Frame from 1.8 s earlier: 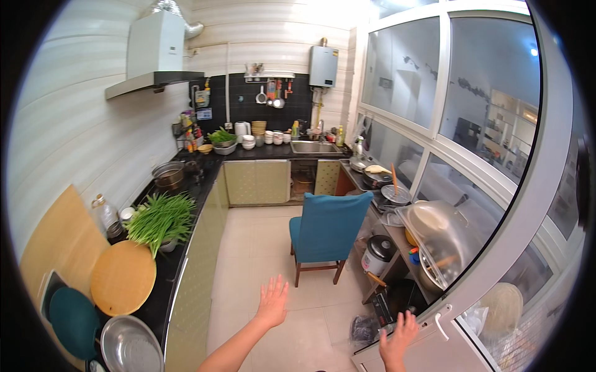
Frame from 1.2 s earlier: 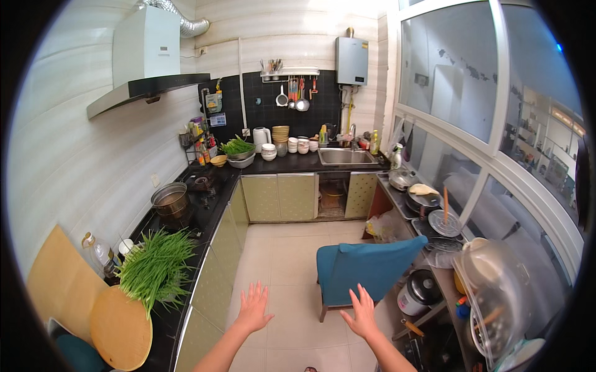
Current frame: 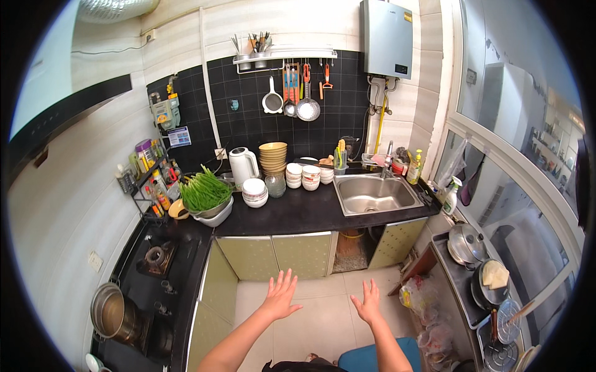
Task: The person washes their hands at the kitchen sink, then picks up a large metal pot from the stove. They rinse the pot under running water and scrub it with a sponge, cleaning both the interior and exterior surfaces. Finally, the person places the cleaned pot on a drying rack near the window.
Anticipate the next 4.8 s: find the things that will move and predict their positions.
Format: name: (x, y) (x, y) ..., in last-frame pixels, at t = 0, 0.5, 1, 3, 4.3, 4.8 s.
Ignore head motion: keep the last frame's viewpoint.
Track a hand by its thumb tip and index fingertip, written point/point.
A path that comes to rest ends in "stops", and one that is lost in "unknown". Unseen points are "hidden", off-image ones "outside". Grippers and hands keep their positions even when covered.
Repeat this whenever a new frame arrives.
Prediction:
left hand: (301, 305)/(294, 277) (334, 238)/(331, 217) (358, 203)/(352, 189) (370, 190)/(375, 196) (379, 199)/(378, 192) (379, 192)/(379, 190)

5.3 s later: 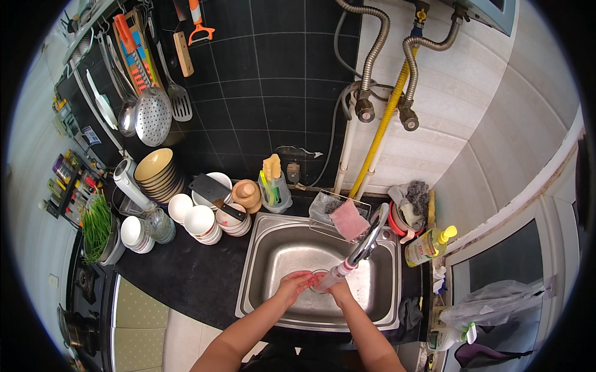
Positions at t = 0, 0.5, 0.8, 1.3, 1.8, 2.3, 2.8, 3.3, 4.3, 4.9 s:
left hand: (309, 276)/(310, 273) (317, 278)/(316, 274) (318, 281)/(318, 276) (321, 268)/(325, 268) (322, 269)/(331, 269) (320, 279)/(323, 277) (318, 273)/(322, 272) (319, 265)/(321, 258) (322, 260)/(331, 261) (322, 294)/(331, 281)
right hand: (320, 277)/(318, 275) (323, 280)/(325, 278) (323, 286)/(327, 280) (328, 278)/(322, 270) (335, 281)/(327, 273) (333, 278)/(321, 276) (331, 278)/(321, 275) (318, 266)/(321, 264) (316, 271)/(325, 263) (326, 268)/(320, 268)

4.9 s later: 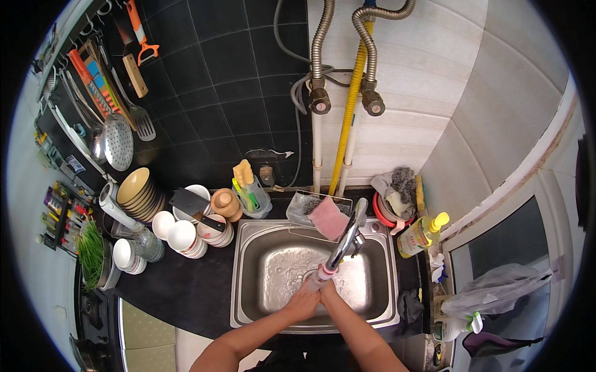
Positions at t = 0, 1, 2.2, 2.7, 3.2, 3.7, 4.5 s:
left hand: (314, 297)/(322, 282) (307, 308)/(308, 284) (319, 274)/(315, 269) (302, 261)/(308, 270) (320, 272)/(309, 267) (309, 269)/(305, 262) (318, 272)/(322, 269)
right hand: (316, 269)/(310, 270) (306, 274)/(298, 274) (323, 262)/(315, 259) (308, 282)/(304, 275) (305, 267)/(306, 265) (321, 260)/(307, 258) (318, 268)/(314, 268)

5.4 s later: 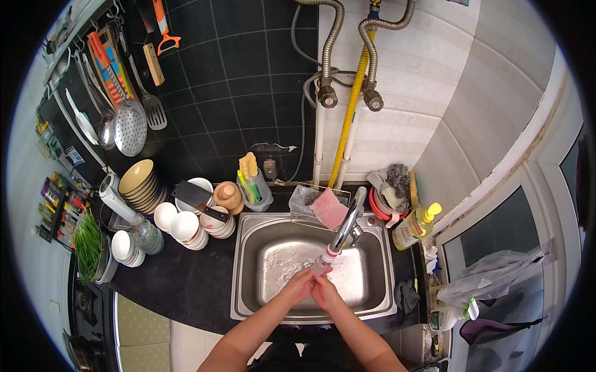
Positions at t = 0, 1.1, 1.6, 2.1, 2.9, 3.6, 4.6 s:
left hand: (312, 270)/(323, 266) (305, 281)/(307, 265) (301, 300)/(307, 278) (309, 297)/(318, 279) (304, 276)/(299, 253) (307, 252)/(321, 256) (314, 268)/(314, 269)
right hand: (316, 273)/(312, 266) (308, 286)/(313, 267) (318, 300)/(311, 278) (328, 301)/(323, 277) (304, 270)/(301, 253) (319, 255)/(310, 256) (348, 243)/(350, 245)

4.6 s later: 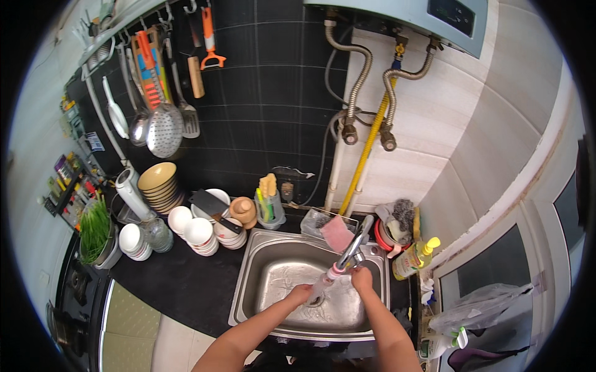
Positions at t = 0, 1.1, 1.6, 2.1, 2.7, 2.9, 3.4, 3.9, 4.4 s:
left hand: (315, 288)/(315, 290) (165, 342)/(162, 335) outside unknown
right hand: (350, 269)/(352, 271) (200, 312)/(201, 302) (120, 337)/(121, 336) (116, 357)/(114, 352) (96, 368)/(96, 364) (90, 363)/(90, 361) (67, 325)/(69, 326) (64, 306)/(65, 306) (59, 296)/(61, 294)

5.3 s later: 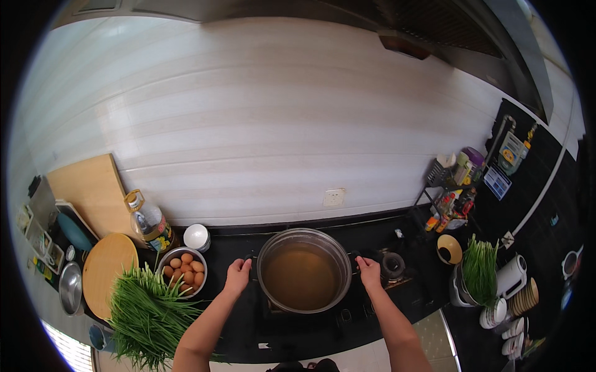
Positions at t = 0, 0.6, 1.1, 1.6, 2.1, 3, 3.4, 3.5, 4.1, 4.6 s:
large metal pot: (304, 271) (416, 329) outside hidden hidden hidden hidden hidden hidden hidden
left hand: (250, 260)/(249, 269) (375, 298)/(370, 306) (483, 348)/(477, 354) (508, 364)/(501, 367) (514, 362)/(507, 364) unknown
right hand: (359, 258)/(357, 260) (460, 330)/(453, 333) unknown

